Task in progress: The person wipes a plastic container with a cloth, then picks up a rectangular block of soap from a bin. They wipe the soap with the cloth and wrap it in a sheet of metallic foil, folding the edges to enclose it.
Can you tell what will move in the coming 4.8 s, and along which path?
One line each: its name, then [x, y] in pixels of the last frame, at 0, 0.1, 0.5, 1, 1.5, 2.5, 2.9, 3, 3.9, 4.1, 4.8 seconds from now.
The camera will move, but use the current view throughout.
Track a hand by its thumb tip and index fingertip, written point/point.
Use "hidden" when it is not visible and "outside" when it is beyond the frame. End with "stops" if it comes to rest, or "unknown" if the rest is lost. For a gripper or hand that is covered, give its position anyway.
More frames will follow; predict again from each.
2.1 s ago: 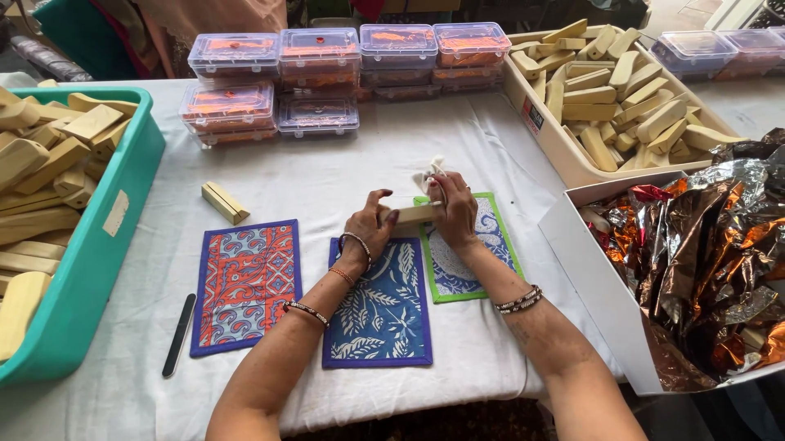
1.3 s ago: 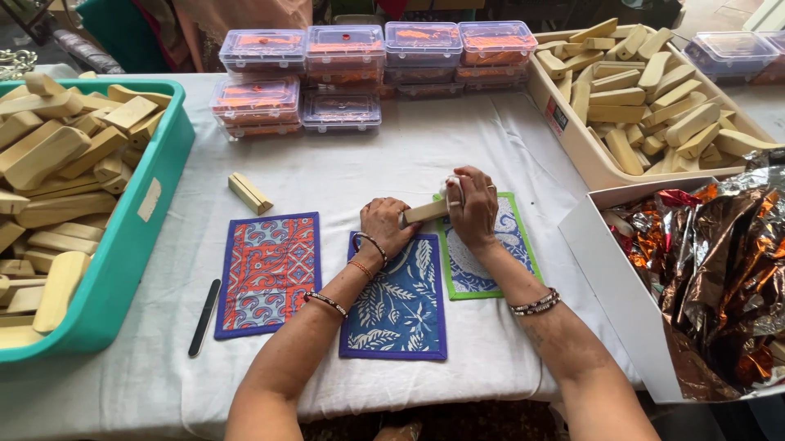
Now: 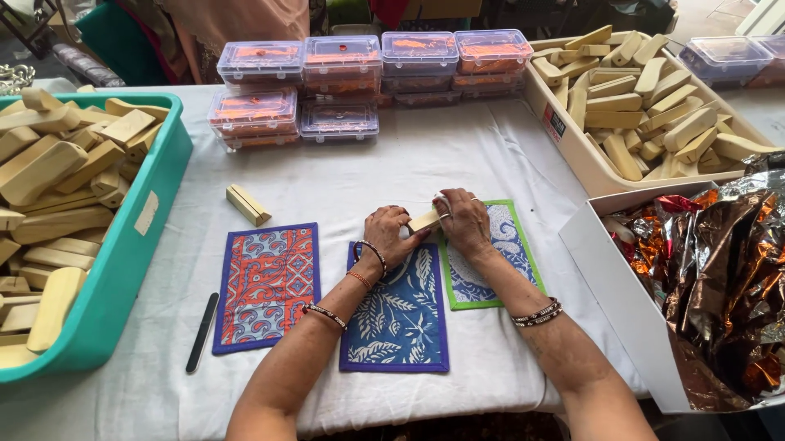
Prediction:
small white cloth: [440, 202] [447, 199] [417, 218] [440, 198] [441, 200] [416, 210] [428, 201] [432, 200] [455, 189] [408, 217] [408, 213]
left hand: [425, 234]/[409, 224] [427, 234]/[411, 225] [425, 232]/[412, 225] [416, 217]/[411, 196] [426, 230]/[422, 204] [421, 229]/[412, 196] [424, 237]/[415, 206] [421, 232]/[413, 214] [420, 227]/[409, 220] [418, 227]/[411, 220] [411, 215]/[400, 223]
right hand: [434, 202]/[440, 196] [442, 197]/[449, 192] [418, 219]/[420, 210] [439, 197]/[443, 193] [440, 193]/[447, 195] [421, 212]/[425, 201] [431, 202]/[437, 198] [435, 199]/[442, 197] [453, 187]/[458, 187] [417, 218]/[417, 205] [412, 222]/[415, 209]

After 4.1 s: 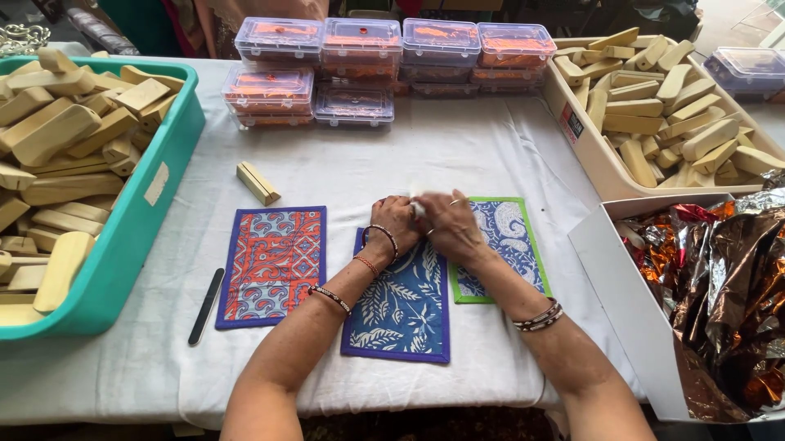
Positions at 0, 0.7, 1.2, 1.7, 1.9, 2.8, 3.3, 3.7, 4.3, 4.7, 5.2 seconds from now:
pale wooden block: [435, 206] [429, 202] [442, 202] [433, 210] [438, 209] [419, 175] [421, 200] [424, 203] [432, 205] stops
small white cloth: [417, 208] [418, 204] [469, 185] [441, 199] [458, 191] [463, 180] [424, 194] [424, 200] [423, 208] [462, 179] [449, 188]
left hand: [426, 220]/[419, 212] [420, 207]/[408, 215] [430, 216]/[418, 208] [426, 223]/[419, 212] [429, 212]/[415, 212] [402, 185]/[405, 188] [429, 218]/[428, 207] [422, 209]/[410, 177] [417, 223]/[413, 174] stops
right hand: [427, 210]/[426, 197] [421, 213]/[425, 200] [466, 186]/[469, 186] [436, 199]/[443, 198] [456, 189]/[463, 190] [470, 180]/[465, 181] [429, 208]/[434, 190] [441, 204]/[429, 191] [419, 217]/[423, 198] [466, 180]/[472, 181] [452, 187]/[460, 186]

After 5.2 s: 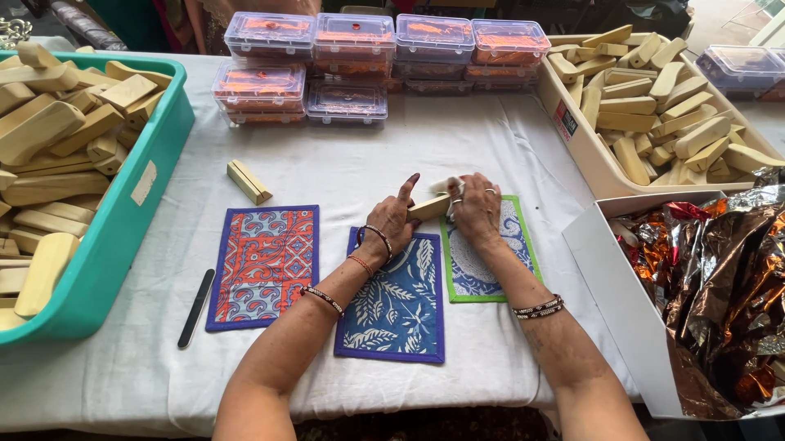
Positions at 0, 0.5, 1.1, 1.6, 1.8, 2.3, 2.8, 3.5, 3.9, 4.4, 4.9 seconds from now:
pale wooden block: [429, 207] [424, 212] [422, 201] [420, 193] [418, 194] [412, 198] [436, 211] [424, 192] [425, 198] stops
small white cloth: [446, 187] [426, 205] [417, 209] [450, 176] [419, 211] [432, 199] [460, 186] [463, 188] [424, 208] [455, 184] [453, 194]
left hand: [415, 222]/[416, 173] [417, 222]/[421, 177] [418, 216]/[412, 172] [403, 200]/[393, 168] [401, 202]/[393, 170] [410, 195]/[408, 184] [435, 223]/[422, 216] [417, 203]/[404, 210] [426, 221]/[418, 216] [427, 211]/[410, 213] [424, 209]/[410, 213]
right hand: [449, 187]/[457, 186] [426, 212]/[434, 200] [423, 214]/[423, 192] [453, 185]/[459, 182] [417, 217]/[417, 193] [429, 206]/[432, 192] [467, 180]/[464, 183] [456, 185]/[464, 195] [416, 212]/[422, 204] [454, 187]/[460, 187] [446, 188]/[452, 191]

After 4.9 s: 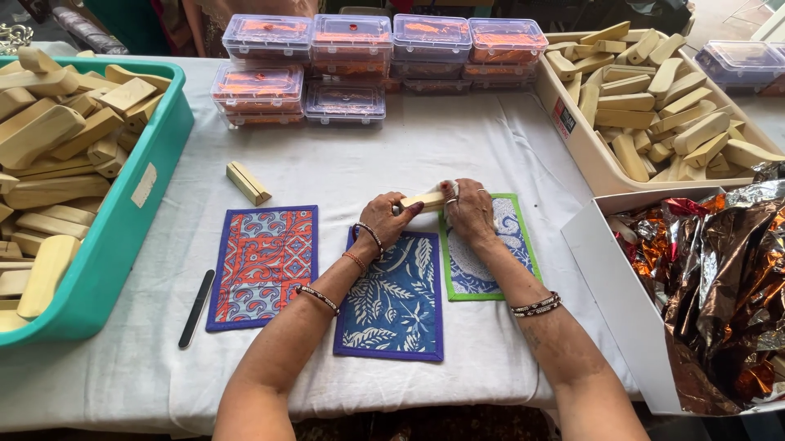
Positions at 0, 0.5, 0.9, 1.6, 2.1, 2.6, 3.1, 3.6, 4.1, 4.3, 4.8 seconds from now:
pale wooden block: [423, 201] [435, 183] [446, 181] [420, 203] [409, 196] [398, 191] [388, 180] stops
pale wooden block: [248, 183] [248, 183] [248, 183] [248, 183] [248, 183] [248, 183] [248, 183] [285, 173] [293, 176] [301, 170] [424, 214]
small white cloth: [450, 190] [447, 199] [451, 197] [448, 209] [446, 212] [448, 185] stops
left hand: [421, 205]/[407, 210] [427, 213]/[421, 182] [425, 225]/[431, 182] [410, 211]/[411, 189] [412, 215]/[406, 197] [397, 200]/[387, 185] [298, 180]/[272, 159] [283, 185]/[278, 159] [301, 188]/[276, 179] [309, 183]/[288, 163] [418, 224]/[405, 200]
right hand: [443, 185]/[449, 188] [438, 195]/[441, 190] [430, 204]/[443, 180] [437, 217]/[426, 192] [412, 215]/[412, 189] [453, 182]/[458, 182] [451, 183]/[456, 186] [448, 185]/[455, 185] [449, 185]/[455, 186] [448, 186]/[455, 186] [453, 182]/[460, 180]

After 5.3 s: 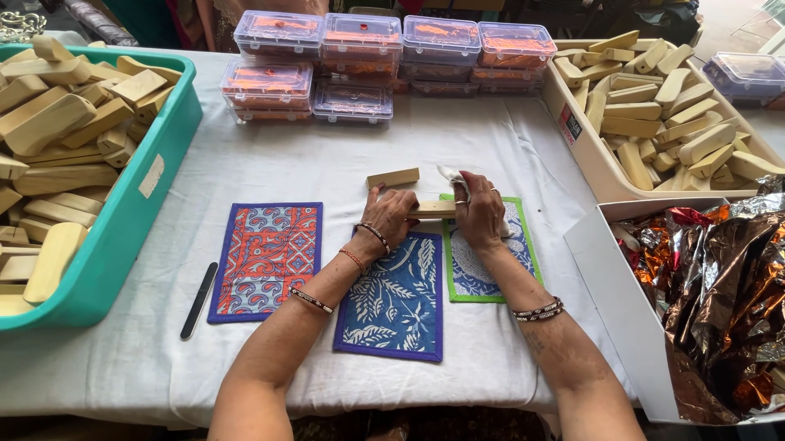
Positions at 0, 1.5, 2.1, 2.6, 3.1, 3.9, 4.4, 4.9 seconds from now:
pale wooden block: [432, 209] [425, 208] [433, 213] [438, 228] [435, 220] [431, 206] stops
small white cloth: [456, 180] [475, 196] [467, 206] [461, 206] [456, 200] [464, 206] [456, 202] [454, 194]
left hand: [414, 218]/[413, 204] [424, 222]/[419, 202] [416, 220]/[419, 210] [437, 252]/[441, 215] [425, 222]/[430, 202] [421, 219]/[415, 202] [422, 220]/[414, 208] [424, 223]/[413, 213]
right hand: [456, 186]/[460, 178] [448, 189]/[450, 182] [446, 191]/[447, 186] [443, 194]/[444, 189] [456, 187]/[457, 186] [436, 198]/[436, 189] [432, 203]/[438, 197] [451, 187]/[457, 188]

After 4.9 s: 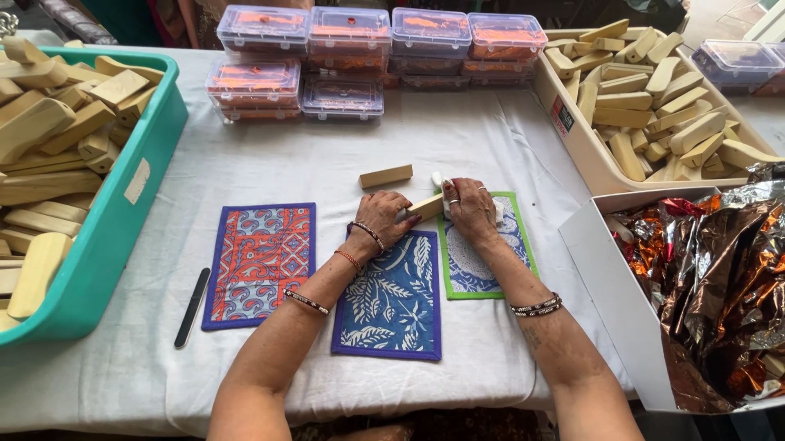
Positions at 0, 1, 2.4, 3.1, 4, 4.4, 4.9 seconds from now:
pale wooden block: [385, 176] [385, 176] [385, 176] [385, 176] [417, 180] [431, 179] [449, 178]
pale wooden block: [426, 208] hidden [418, 203] [396, 190] [416, 195] stops
small white cloth: [449, 190] [441, 200] [441, 193] [466, 190] [476, 184] [482, 187] [482, 187]
left hand: [420, 220]/[408, 210] [411, 218]/[408, 202] [409, 215]/[401, 201] [390, 192]/[360, 156] [411, 206]/[409, 183] [415, 212]/[434, 189] [402, 187]/[407, 177]
right hand: [446, 183]/[452, 184] [413, 211]/[415, 190] [437, 196]/[441, 192] [445, 191]/[451, 187] [460, 180]/[475, 156] [429, 212]/[429, 185] [443, 188]/[457, 167]

